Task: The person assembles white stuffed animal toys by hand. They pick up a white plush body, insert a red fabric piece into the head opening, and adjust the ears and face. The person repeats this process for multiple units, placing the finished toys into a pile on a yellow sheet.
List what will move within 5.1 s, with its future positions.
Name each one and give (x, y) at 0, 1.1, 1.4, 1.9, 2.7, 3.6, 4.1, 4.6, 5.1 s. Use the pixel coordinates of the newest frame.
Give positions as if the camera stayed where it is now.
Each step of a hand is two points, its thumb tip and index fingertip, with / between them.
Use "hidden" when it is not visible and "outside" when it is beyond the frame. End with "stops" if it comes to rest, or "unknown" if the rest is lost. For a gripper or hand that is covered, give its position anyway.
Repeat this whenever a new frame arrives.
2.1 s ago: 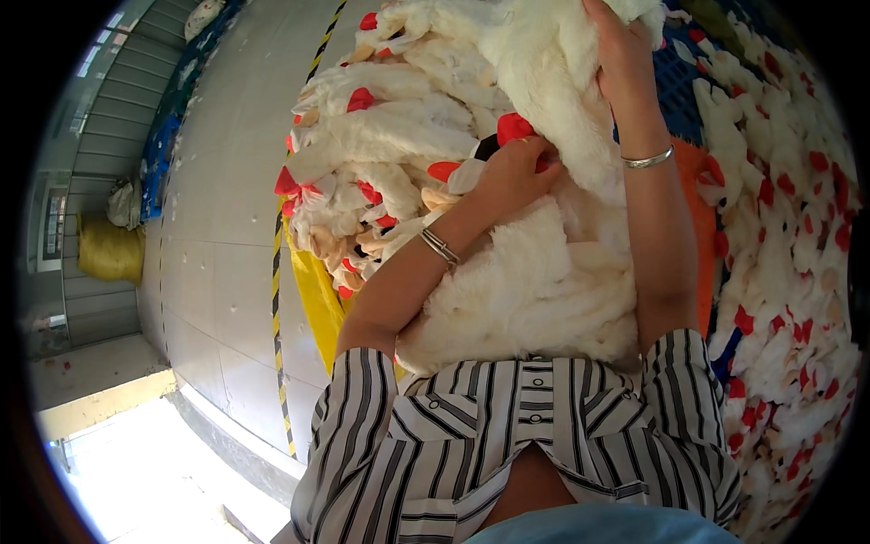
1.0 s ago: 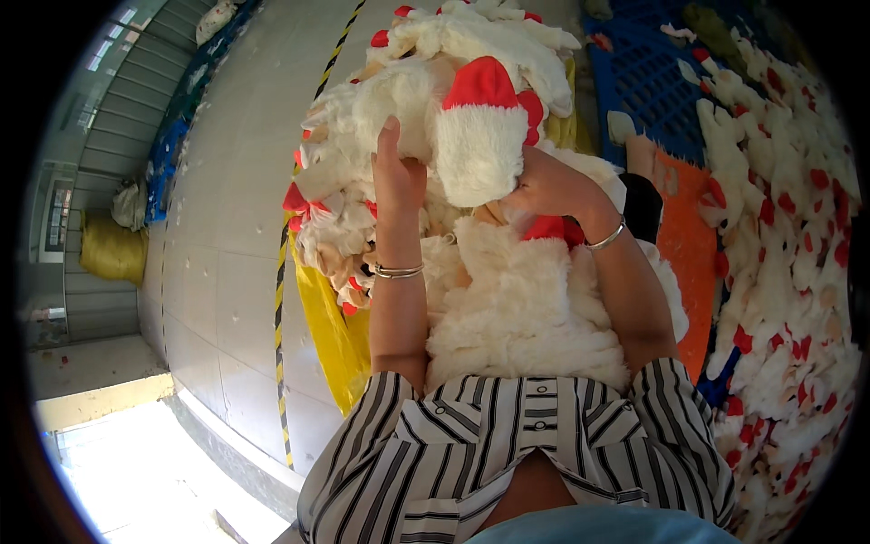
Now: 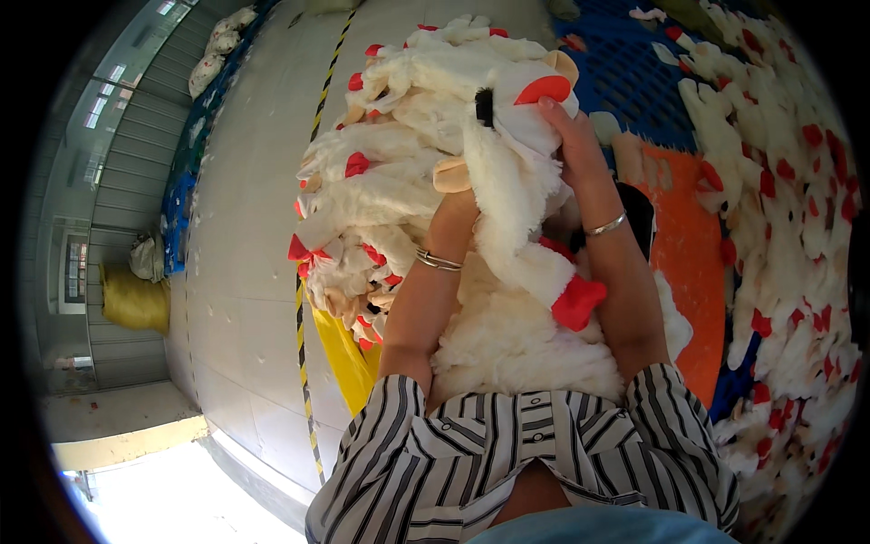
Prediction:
white plush lamb skin with red paws: (517, 170) (513, 177) (517, 187) (521, 192) (495, 187) (504, 173) (470, 146) (560, 157) (527, 171)
left hand: (510, 143)/(517, 127) (385, 134)/(413, 132) (389, 154)/(392, 147) (402, 153)/(404, 145) (420, 138)/(441, 133) (438, 144)/(451, 152) (371, 97)/(408, 76) (554, 203)/(511, 128) (519, 190)/(510, 158)
right hand: (545, 99)/(531, 92) (623, 91)/(606, 82) (610, 94)/(595, 96) (587, 101)/(576, 94) (518, 141)/(524, 167) (531, 136)/(511, 155) (519, 171)/(513, 154) (580, 115)/(563, 115) (555, 130)/(541, 136)

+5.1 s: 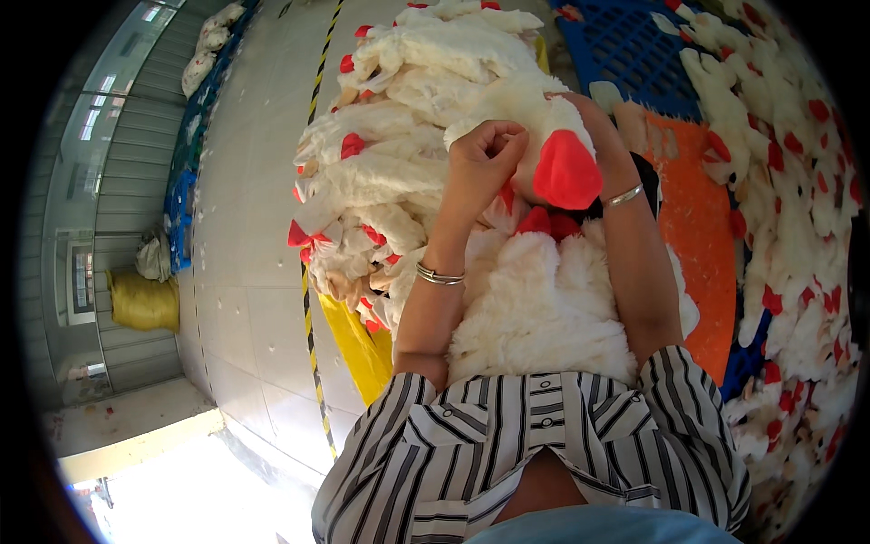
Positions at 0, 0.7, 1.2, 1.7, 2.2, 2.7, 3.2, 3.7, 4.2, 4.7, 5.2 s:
white plush lamb skin with red paws: (530, 136) (531, 147) (547, 165) (508, 154) (513, 159) (540, 162) (520, 171) (525, 164) (526, 166) (527, 171) (516, 159)
left hand: (523, 156)/(512, 124) (496, 126)/(493, 124) (504, 140)/(507, 133) (422, 119)/(426, 115) (462, 122)/(467, 107) (517, 182)/(508, 139) (463, 123)/(469, 120) (437, 122)/(444, 117) (475, 141)/(473, 128) (501, 150)/(494, 144) (400, 149)/(412, 134)
right hand: (557, 93)/(543, 100) (561, 90)/(540, 82) (551, 124)/(550, 111) (513, 148)/(519, 129) (514, 132)/(523, 129) (560, 100)/(563, 107) (516, 154)/(529, 138) (531, 135)/(536, 131) (546, 131)/(548, 130) (545, 139)/(547, 137) (600, 107)/(600, 115)

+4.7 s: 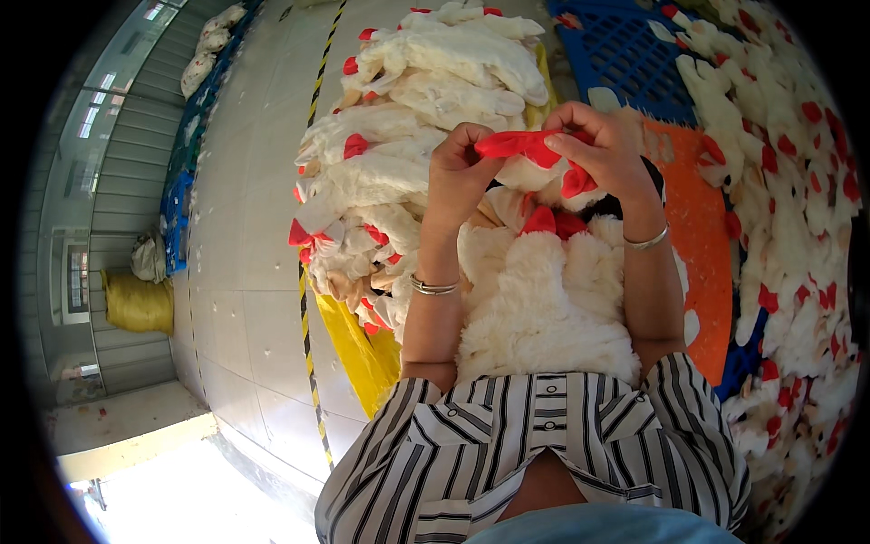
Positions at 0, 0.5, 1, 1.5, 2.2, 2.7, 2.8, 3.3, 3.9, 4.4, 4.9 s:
white plush lamb skin with red paws: (533, 170) (522, 158) (489, 146) hidden hidden hidden hidden hidden hidden hidden hidden
white plush lamb skin with red paws: hidden hidden hidden hidden (602, 108) (544, 152) (543, 154) (538, 158) (536, 169) (540, 164) (571, 161)
left hand: (506, 149)/(500, 144) (407, 146)/(420, 132) (342, 117)/(337, 99) (348, 103)/(357, 86) (465, 130)/(501, 126) (483, 118)/(518, 112) (477, 119)/(507, 108) (440, 119)/(474, 87) (509, 137)/(509, 116) (382, 119)/(402, 97) (413, 126)/(416, 112)
right hand: (551, 139)/(552, 137) (604, 108)/(603, 117) (572, 164)/(570, 120) unknown

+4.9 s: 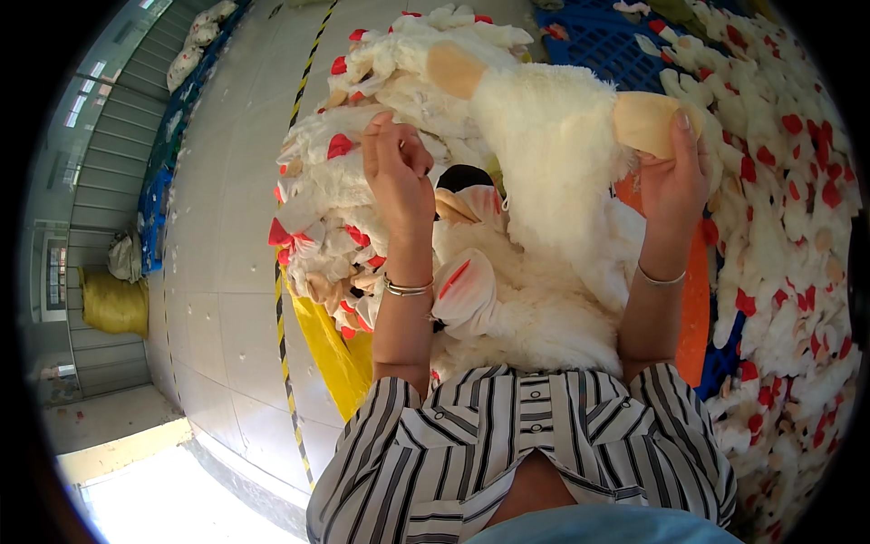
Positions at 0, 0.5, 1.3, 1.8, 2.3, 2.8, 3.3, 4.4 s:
white plush lamb skin with red paws: (557, 163) (502, 174) (490, 200) (487, 223) (508, 210) (517, 199) (493, 163) (477, 205)
left hand: (403, 125)/(405, 111) (402, 148)/(420, 126) (364, 158)/(390, 137) (284, 186)/(281, 171) (456, 162)/(458, 154) (464, 157)/(468, 151) (350, 102)/(381, 82) (309, 190)/(307, 179)
right hand: (675, 112)/(664, 107) (604, 274)/(606, 248) (592, 114)/(583, 104) (612, 96)/(588, 89) (546, 156)/(551, 169) (511, 224)/(516, 244) (580, 131)/(553, 143) (574, 157)/(570, 144)

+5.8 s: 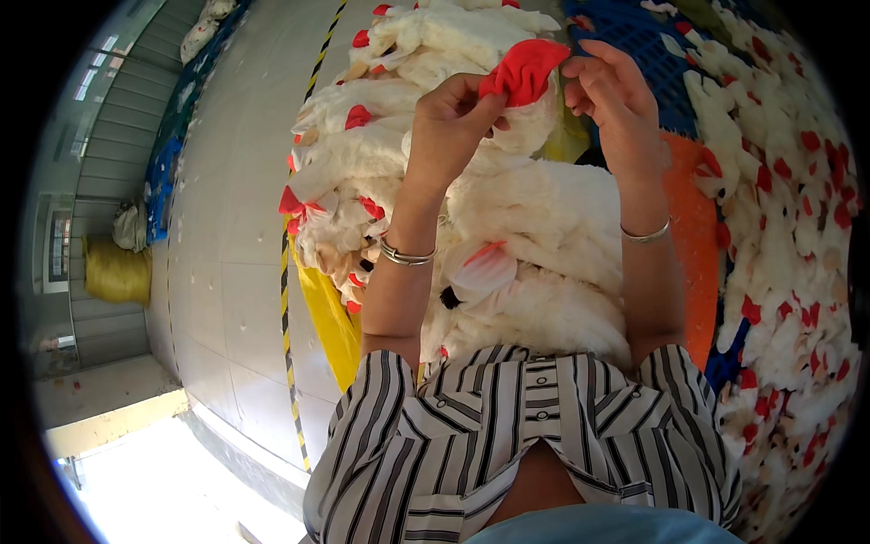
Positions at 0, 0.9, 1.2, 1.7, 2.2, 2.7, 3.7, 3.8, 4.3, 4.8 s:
white plush lamb skin with red paws: (530, 184) (527, 193) (516, 186) (509, 182) (505, 181) (494, 172) (505, 201) stops
left hand: (507, 102)/(500, 87) (489, 104)/(490, 104) (481, 100)/(485, 92) (455, 92)/(462, 93) (429, 130)/(426, 125) (400, 146)/(406, 140) (467, 149)/(464, 114) (452, 141)/(449, 119) (437, 124)/(437, 113) (455, 129)/(446, 143)
right hand: (581, 77)/(573, 73) (504, 90)/(508, 93) (508, 100)/(498, 110) (513, 124)/(515, 107) (536, 126)/(526, 118) (575, 103)/(562, 97) (497, 125)/(496, 125) (500, 120)/(498, 119) (482, 145)/(479, 128) (479, 149)/(484, 135)

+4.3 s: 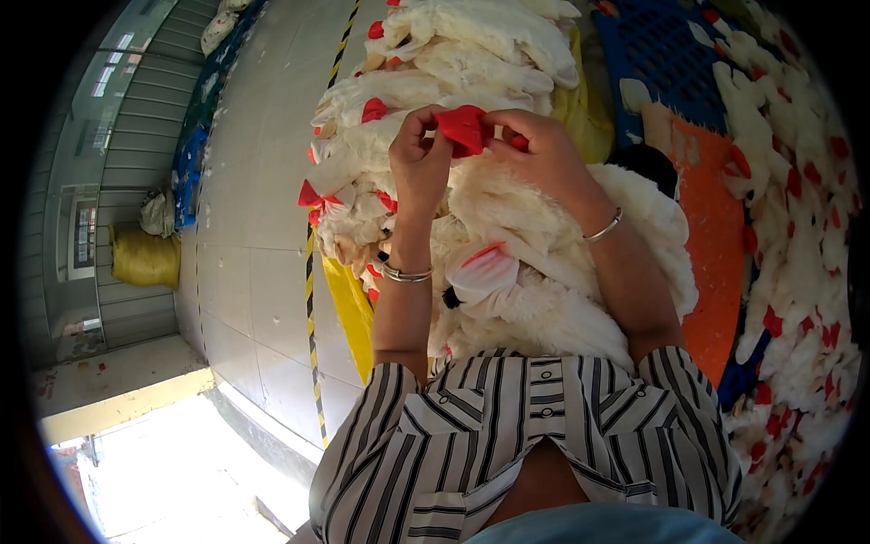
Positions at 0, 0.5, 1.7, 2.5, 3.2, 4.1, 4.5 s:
white plush lamb skin with red paws: (510, 197) (512, 202) (507, 199) (522, 206) (446, 167) (472, 142) (462, 141)
left hand: (448, 123)/(448, 112) (466, 129)/(457, 143) (479, 137)/(472, 125) (487, 148)/(492, 143) (194, 164)/(205, 120) (368, 148)/(370, 141) (479, 199)/(482, 231)
right hand: (493, 145)/(490, 127) (490, 149)/(494, 135) (497, 138)/(502, 132) (510, 148)/(506, 140) (700, 28)/(681, 24) (524, 183)/(523, 173) (505, 208)/(507, 208)

